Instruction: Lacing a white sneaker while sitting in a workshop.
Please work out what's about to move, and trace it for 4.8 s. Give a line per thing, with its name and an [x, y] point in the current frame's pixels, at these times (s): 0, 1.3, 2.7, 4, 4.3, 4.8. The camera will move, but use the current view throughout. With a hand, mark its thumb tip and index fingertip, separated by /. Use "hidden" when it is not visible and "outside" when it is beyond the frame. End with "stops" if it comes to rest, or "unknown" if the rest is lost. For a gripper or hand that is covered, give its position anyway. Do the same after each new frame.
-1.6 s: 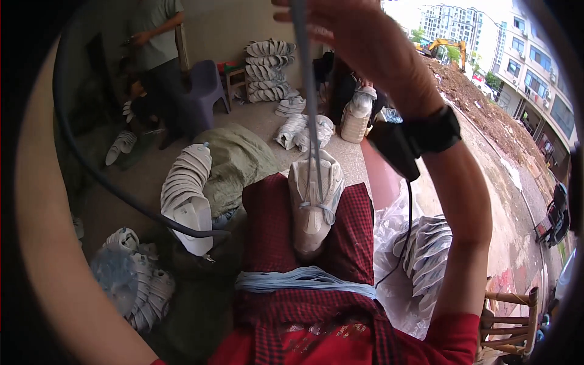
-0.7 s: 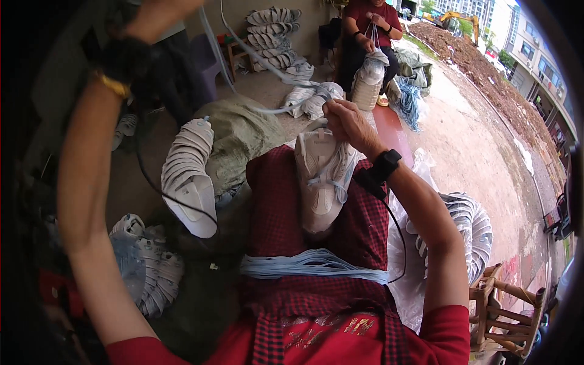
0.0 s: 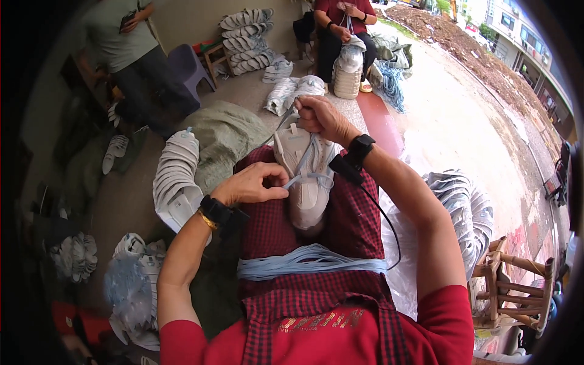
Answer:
left hand: [285, 193]/[282, 191] [290, 170]/[291, 164] [299, 122]/[294, 125] [159, 160]/[164, 164] [194, 173]/[190, 180] [290, 171]/[283, 171]
right hand: [300, 103]/[300, 111] [294, 34]/[293, 49] [322, 70]/[317, 93] [455, 113]/[447, 119] [390, 153]/[395, 151] [350, 150]/[361, 167]

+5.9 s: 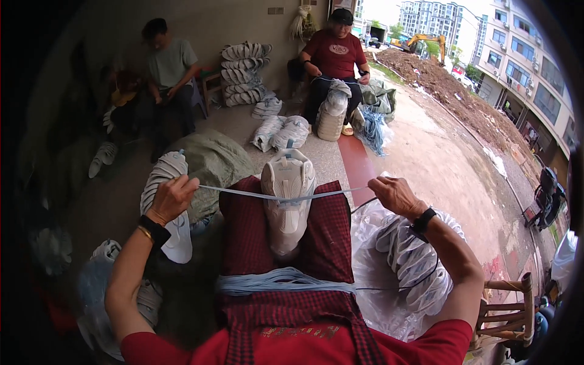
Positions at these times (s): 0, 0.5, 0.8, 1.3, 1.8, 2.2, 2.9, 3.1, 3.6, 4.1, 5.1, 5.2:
light blue shoelace: [288, 200] [315, 217] [412, 332] [290, 206] [290, 204] [292, 207] [289, 206] [292, 207] [287, 207] [285, 208] [293, 215] [291, 214]
left hand: [193, 188]/[194, 186] [35, 188]/[35, 177] unknown
right hand: [376, 190]/[373, 186] [534, 183]/[535, 174] [562, 192]/[565, 182] [319, 198]/[318, 196] [308, 198]/[311, 197] [306, 199]/[309, 197] [306, 201]/[297, 186] [301, 193]/[298, 189] [301, 204]/[298, 194] [295, 195]/[293, 192] [294, 165]/[287, 170] [296, 165]/[290, 169]

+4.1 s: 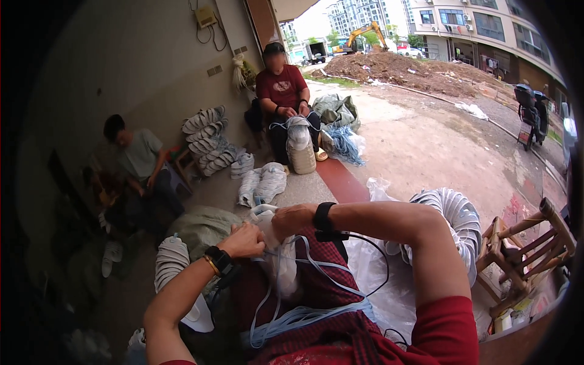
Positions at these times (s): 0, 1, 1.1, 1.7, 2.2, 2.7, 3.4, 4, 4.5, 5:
white sneaker: [278, 250] [284, 255] [285, 256] [283, 250] [292, 246] [285, 247] [286, 247] [287, 245] [286, 246] [282, 246]
left hand: [257, 246]/[258, 244] [274, 227]/[280, 230] [266, 225]/[272, 229] [221, 217]/[228, 216] [135, 269]/[138, 268] [279, 260]/[271, 257] [274, 259]/[261, 253] [272, 256]/[262, 245] stops
right hand: [284, 241]/[282, 238] [266, 218]/[263, 223] [268, 216]/[265, 221] [272, 227]/[269, 234] [425, 140]/[422, 148] [295, 238]/[297, 233] [333, 195]/[348, 199] [307, 266]/[303, 254] [312, 268]/[307, 262] [304, 223]/[306, 221]

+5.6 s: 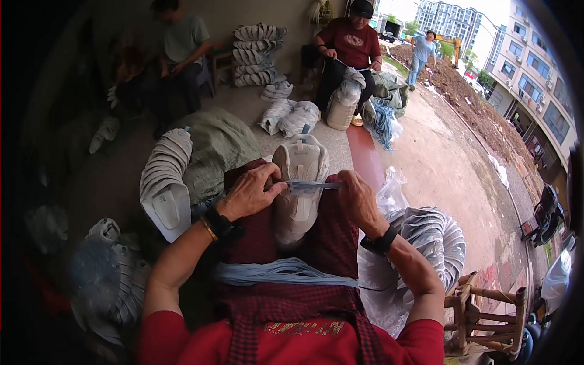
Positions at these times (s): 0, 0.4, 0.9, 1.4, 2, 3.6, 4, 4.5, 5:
left hand: [282, 184]/[275, 180] [206, 158]/[197, 168] [249, 171]/[249, 166] [271, 176]/[266, 175] [260, 181]/[258, 179] [132, 146]/[134, 136] [270, 168]/[273, 163] [277, 177]/[275, 175] [279, 173]/[276, 171]
right hand: [344, 185]/[342, 176] [324, 191]/[320, 176] [317, 182]/[315, 174] [320, 180]/[323, 174] [323, 180]/[326, 178] [365, 187]/[365, 187] [323, 182]/[325, 183] [318, 180]/[322, 178] [319, 180]/[322, 178]

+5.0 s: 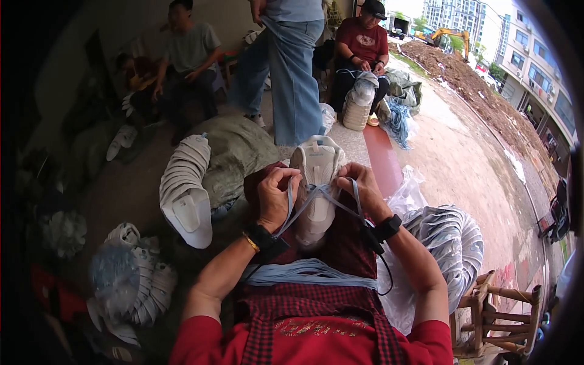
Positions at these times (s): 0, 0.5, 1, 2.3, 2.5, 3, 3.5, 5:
light blue shoelace: [318, 191] [323, 190] [321, 195] [318, 202] [327, 204] [328, 201] [343, 206] [320, 186]
left hand: [299, 175]/[296, 173] [303, 179]/[310, 164] [295, 182]/[303, 176] [312, 183]/[310, 180] [334, 181]/[331, 180] [329, 165]/[331, 157] [340, 193]/[350, 185] [293, 175]/[288, 179]
right hand: [339, 181]/[342, 179] [342, 182]/[339, 163] [345, 190]/[340, 182] [327, 164]/[323, 159] [334, 160]/[329, 155] [344, 159]/[339, 156] [332, 187]/[319, 172] [346, 186]/[343, 179]

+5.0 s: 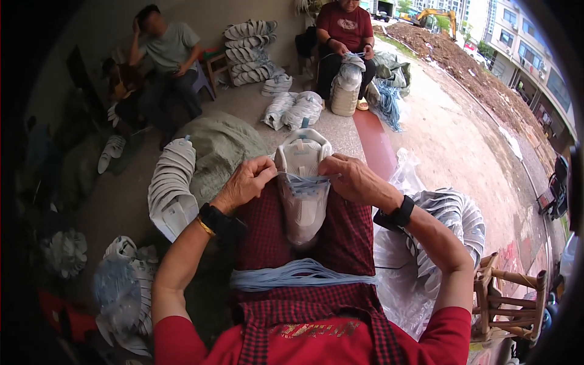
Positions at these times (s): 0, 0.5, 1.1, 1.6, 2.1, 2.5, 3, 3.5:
left hand: [276, 174]/[272, 178] [280, 171]/[273, 182] [236, 177]/[233, 187] [287, 191]/[283, 184] [296, 187]/[285, 183] [287, 176]/[281, 166] [290, 167]/[288, 150] [312, 158]/[298, 151]
right hand: [334, 180]/[330, 173] [320, 189]/[317, 189] [332, 188]/[318, 174] [321, 176]/[325, 172] [332, 170]/[338, 171] [344, 164]/[345, 163] [318, 166]/[320, 155] [324, 166]/[324, 153]

